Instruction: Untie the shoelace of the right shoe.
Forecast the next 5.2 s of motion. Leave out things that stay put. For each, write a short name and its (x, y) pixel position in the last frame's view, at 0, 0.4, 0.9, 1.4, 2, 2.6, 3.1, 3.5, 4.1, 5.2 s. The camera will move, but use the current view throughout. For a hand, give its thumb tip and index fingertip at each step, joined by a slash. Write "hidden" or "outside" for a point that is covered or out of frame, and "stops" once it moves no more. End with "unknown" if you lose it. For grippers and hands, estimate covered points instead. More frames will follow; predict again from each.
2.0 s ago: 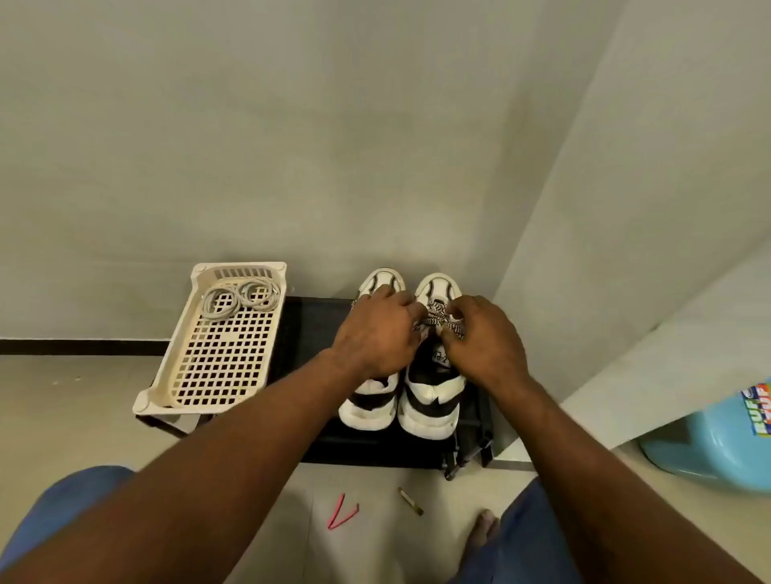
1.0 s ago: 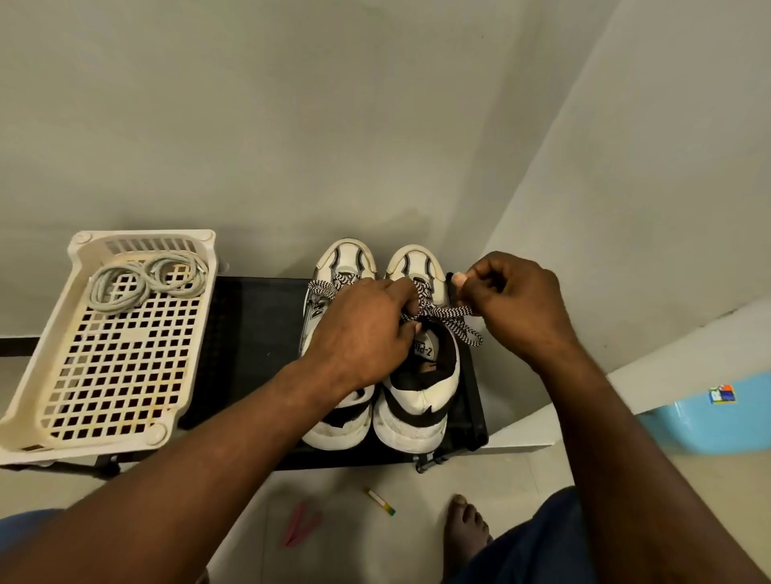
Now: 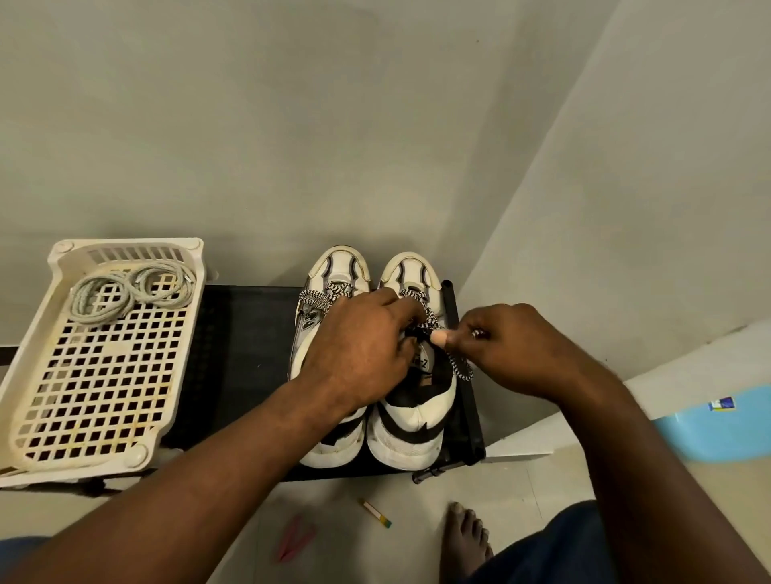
black-and-white striped shoelace: (431, 328) (432, 322) (428, 327) (426, 333) (433, 330) (436, 332) (431, 311) (417, 307) (437, 323) (426, 326)
left hand: (414, 335)/(422, 308) (413, 328)/(421, 315) (412, 321)/(420, 312) (416, 311)/(417, 302) (417, 321)/(424, 315) (416, 301)/(411, 309) (415, 299)/(418, 283) (355, 235)/(351, 225) (426, 328)/(426, 304) (407, 335)/(424, 331)
right hand: (439, 329)/(460, 350) (453, 275)/(453, 271) (427, 342)/(440, 330) (434, 330)/(434, 324) (438, 325)/(435, 314) (439, 328)/(435, 335) (432, 312)/(423, 312) (497, 285)/(489, 284) (427, 351)/(436, 304) (443, 341)/(448, 313)

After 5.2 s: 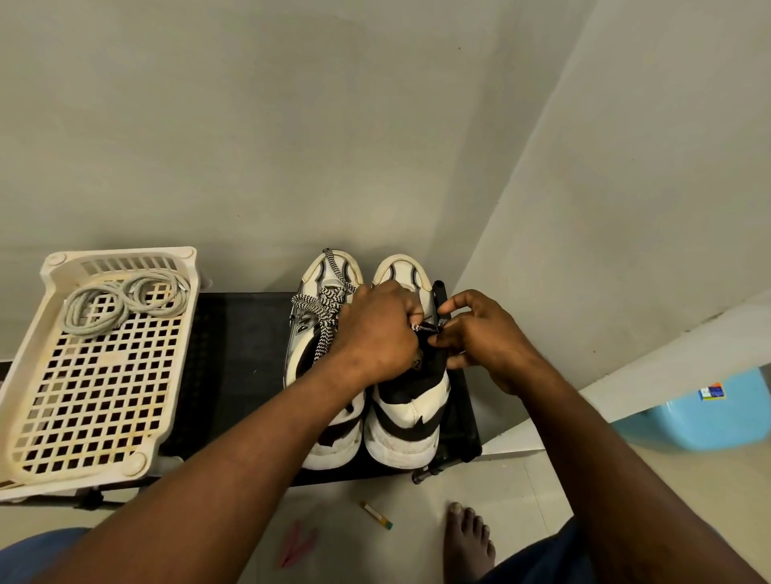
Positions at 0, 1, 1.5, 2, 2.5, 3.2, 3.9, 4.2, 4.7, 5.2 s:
black-and-white striped shoelace: (419, 326) (421, 321) (411, 324) (402, 313) (403, 306) (404, 304) (401, 304) (395, 303) (391, 307) (400, 310)
left hand: (401, 335)/(417, 331) (424, 325)/(408, 338) (434, 288)/(415, 320) (391, 244)/(384, 276) (407, 326)/(393, 283) (394, 325)/(375, 327) (390, 323)/(374, 328) (397, 327)/(375, 330) (392, 328)/(376, 329) (387, 329)/(371, 334)
right hand: (436, 340)/(440, 313) (433, 332)/(432, 309) (426, 328)/(430, 312) (427, 330)/(428, 315) (416, 337)/(407, 307) (438, 297)/(438, 301) (417, 312)/(420, 287) (408, 308)/(413, 309) (398, 310)/(410, 309) (432, 261)/(432, 271)

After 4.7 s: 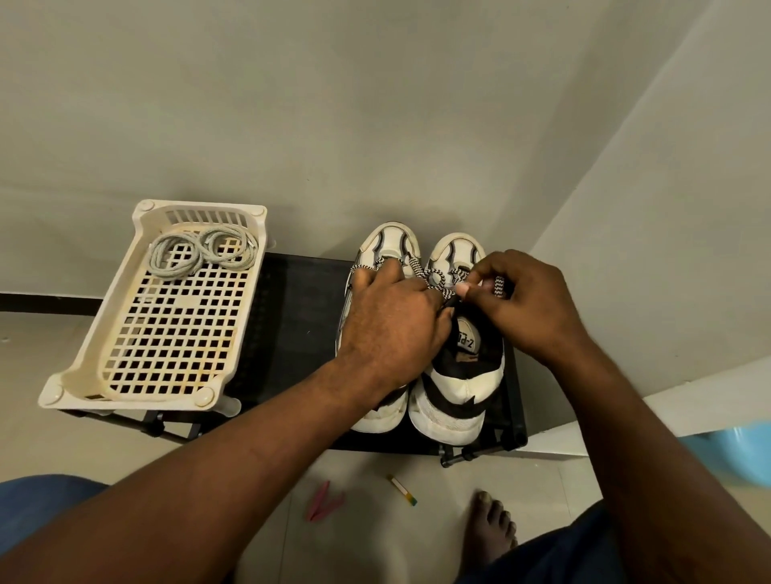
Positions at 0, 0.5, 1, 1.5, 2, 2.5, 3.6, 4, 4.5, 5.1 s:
black-and-white striped shoelace: (453, 283) (463, 286) (480, 283) (452, 280) (478, 284) (475, 292) (467, 279) (468, 294) (454, 288) (435, 302)
left hand: (453, 303)/(433, 305) (447, 304)/(428, 308) (448, 302)/(432, 300) (457, 311)/(433, 292) (463, 309)/(462, 285) (458, 307)/(463, 284) (479, 294)/(447, 306) (457, 308)/(445, 336) (432, 289)/(437, 307) (407, 309)/(384, 320)
right hand: (460, 287)/(472, 287) (505, 239)/(504, 249) (516, 236)/(516, 245) (467, 304)/(456, 282) (476, 307)/(481, 284) (478, 306)/(497, 287) (480, 297)/(489, 286) (480, 303)/(485, 287) (469, 319)/(486, 287) (479, 306)/(474, 274)

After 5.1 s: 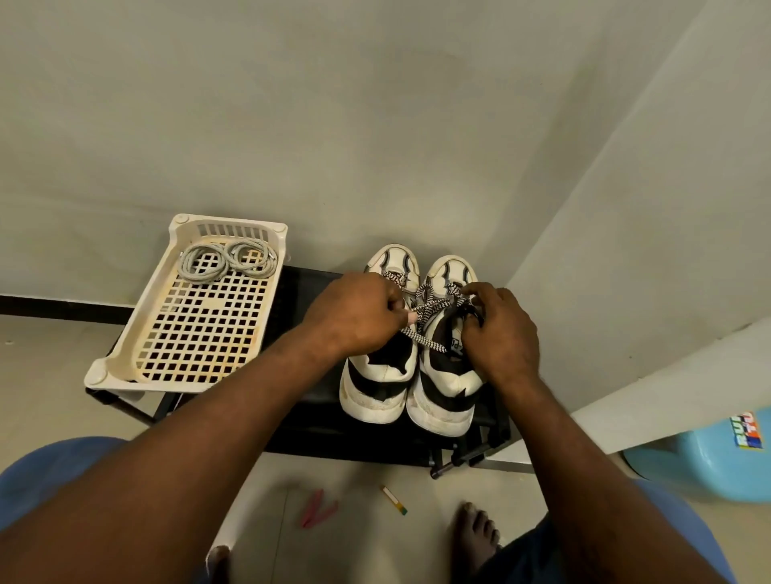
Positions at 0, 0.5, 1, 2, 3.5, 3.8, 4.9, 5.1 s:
black-and-white striped shoelace: (434, 308) (445, 299) (453, 294) (448, 301) (477, 307) (456, 296) (467, 300) (467, 306)
left hand: (410, 313)/(391, 322) (450, 327)/(426, 317) (440, 320)/(424, 311) (443, 322)/(427, 313) (440, 321)/(425, 315) (443, 321)/(425, 313) (453, 314)/(468, 286) (450, 319)/(468, 299)
right hand: (470, 316)/(466, 288) (460, 310)/(461, 301) (473, 308)/(476, 293) (458, 316)/(457, 295) (530, 268)/(530, 268) (486, 290)/(494, 276) (482, 313)/(496, 295) (484, 314)/(497, 295)

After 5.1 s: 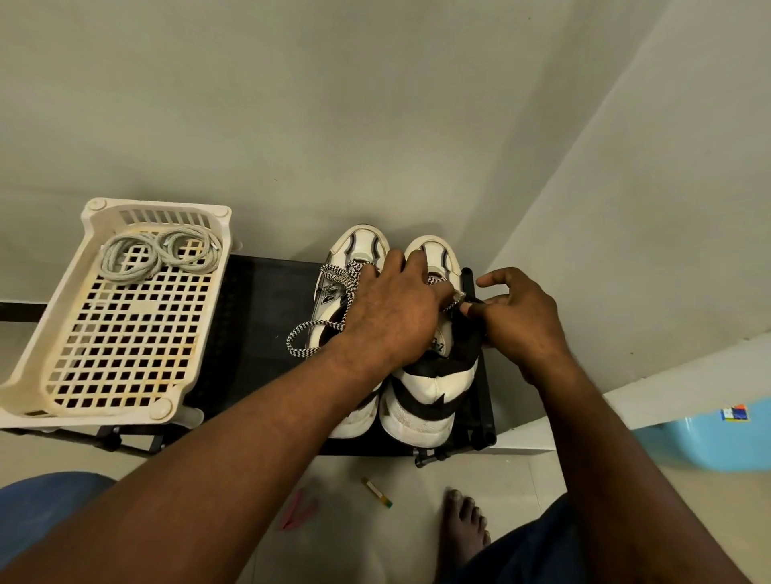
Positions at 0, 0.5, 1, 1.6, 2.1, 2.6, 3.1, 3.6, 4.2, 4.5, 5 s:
black-and-white striped shoelace: (446, 296) (435, 294) (416, 290) (397, 312) (405, 297) (416, 286) (413, 287) (427, 284) (434, 285) (422, 282) (421, 282)
left hand: (426, 312)/(446, 287) (434, 269)/(436, 257) (449, 245)/(430, 280) (452, 279)/(439, 304) (388, 236)/(383, 253) (420, 333)/(406, 312) (426, 334)/(412, 324) (416, 332)/(403, 323) (411, 334)/(404, 318) (410, 334)/(402, 319) (401, 331)/(395, 305)
right hand: (465, 304)/(479, 281) (465, 299)/(472, 281) (462, 301)/(473, 284) (465, 301)/(472, 287) (462, 301)/(468, 288) (444, 302)/(436, 276) (436, 294)/(434, 290) (448, 271)/(461, 271) (478, 255)/(486, 255) (437, 289)/(440, 289) (436, 289)/(437, 286)

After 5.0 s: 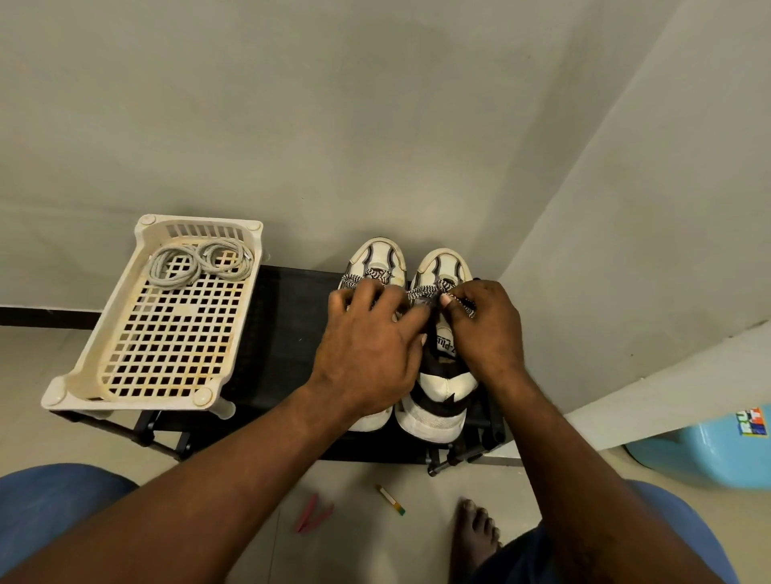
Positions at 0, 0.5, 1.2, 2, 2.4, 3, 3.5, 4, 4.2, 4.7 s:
black-and-white striped shoelace: (434, 290) (424, 292) (400, 285) (422, 281) (414, 281) (430, 288) (420, 285) (427, 286) (425, 288) (415, 279)
white and black sneaker: (438, 347) (436, 347) (409, 341) stops
white and black sneaker: (367, 336) (366, 336) (326, 334) (319, 333) stops
left hand: (416, 332)/(410, 309) (357, 320)/(353, 290) (318, 309)/(306, 283) (409, 307)/(393, 291) (409, 302)/(390, 295) (405, 302)/(392, 294) (407, 298)/(401, 278) (407, 306)/(415, 272) (406, 309)/(419, 275) (407, 299)/(419, 284)
right hand: (448, 296)/(448, 294) (448, 296)/(448, 294) (427, 286)/(423, 279) (463, 264)/(460, 271) (422, 283)/(423, 271) (482, 258)/(480, 256) (418, 299)/(432, 275) (439, 296)/(452, 285) (439, 295)/(449, 286) (446, 298)/(451, 287)

